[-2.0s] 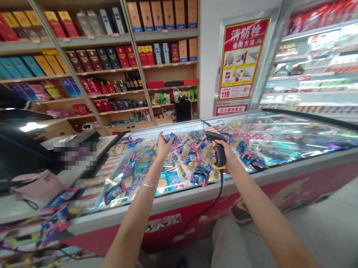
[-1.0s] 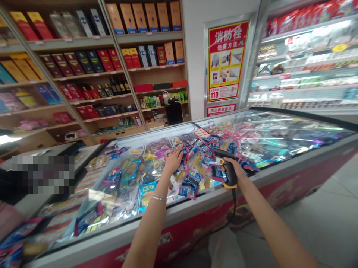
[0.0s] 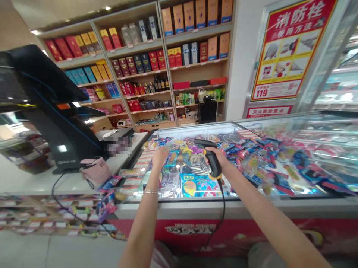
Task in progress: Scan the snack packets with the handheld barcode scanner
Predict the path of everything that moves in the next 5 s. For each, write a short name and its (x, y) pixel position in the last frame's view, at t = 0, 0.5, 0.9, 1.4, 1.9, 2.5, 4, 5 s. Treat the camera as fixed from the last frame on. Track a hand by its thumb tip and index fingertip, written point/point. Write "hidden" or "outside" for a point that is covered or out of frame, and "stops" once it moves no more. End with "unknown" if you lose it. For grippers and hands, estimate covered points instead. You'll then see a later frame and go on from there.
black and yellow barcode scanner: (212, 158) (189, 171) (190, 170) (190, 171) (190, 171) (190, 171) (298, 181) (292, 173)
blue and pink snack packet: hidden (161, 155) (162, 158) (164, 161) (164, 161) (164, 161) hidden hidden
left hand: (168, 151)/(167, 148) (164, 153)/(166, 150) (157, 147)/(167, 150) (166, 155)/(168, 153) unknown
right hand: (206, 149)/(206, 153) (182, 164)/(184, 163) (183, 162)/(181, 156) (182, 163)/(182, 157) (182, 164)/(181, 158) (182, 164)/(182, 158) (290, 166)/(287, 173) (284, 161)/(282, 166)

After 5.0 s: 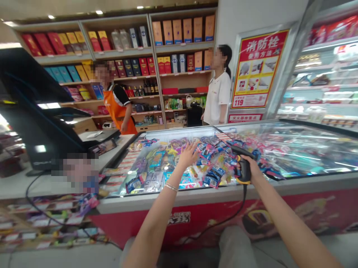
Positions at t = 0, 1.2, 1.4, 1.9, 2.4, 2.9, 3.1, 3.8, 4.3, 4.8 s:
black and yellow barcode scanner: (244, 164) (158, 171) (158, 171) (159, 171) (158, 174) stops
clear yellow snack packet: hidden (126, 165) (127, 161) (137, 160) (134, 159) (134, 161) (134, 162) (142, 157) (141, 160) (140, 160)
left hand: (198, 151)/(198, 142) (128, 170)/(129, 165) (130, 166)/(132, 164) (142, 159)/(140, 155) (138, 156)/(138, 152) unknown
right hand: (239, 155)/(238, 159) (152, 166)/(154, 167) (152, 166)/(154, 166) (153, 165)/(155, 166) (151, 168)/(154, 164) (150, 169)/(152, 163) (150, 169)/(151, 163) (149, 168)/(149, 163) (151, 168)/(152, 162) (151, 170)/(152, 163)

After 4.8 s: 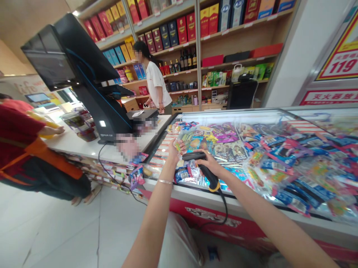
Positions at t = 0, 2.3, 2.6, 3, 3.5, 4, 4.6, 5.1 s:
black and yellow barcode scanner: (205, 168) (352, 188) outside outside outside (258, 181) (210, 182) (212, 184)
clear yellow snack packet: (180, 146) (255, 143) hidden hidden hidden hidden hidden hidden
left hand: (176, 137)/(180, 143) (256, 138)/(248, 139) (293, 160)/(274, 145) (291, 159)/(273, 145) (267, 146)/(266, 140) (186, 161)/(185, 161) (184, 158)/(181, 162) (184, 160)/(180, 169)
right hand: (195, 162)/(195, 152) (340, 170)/(330, 173) outside outside outside (248, 168)/(244, 166) (202, 173)/(202, 171) (204, 176)/(199, 165)

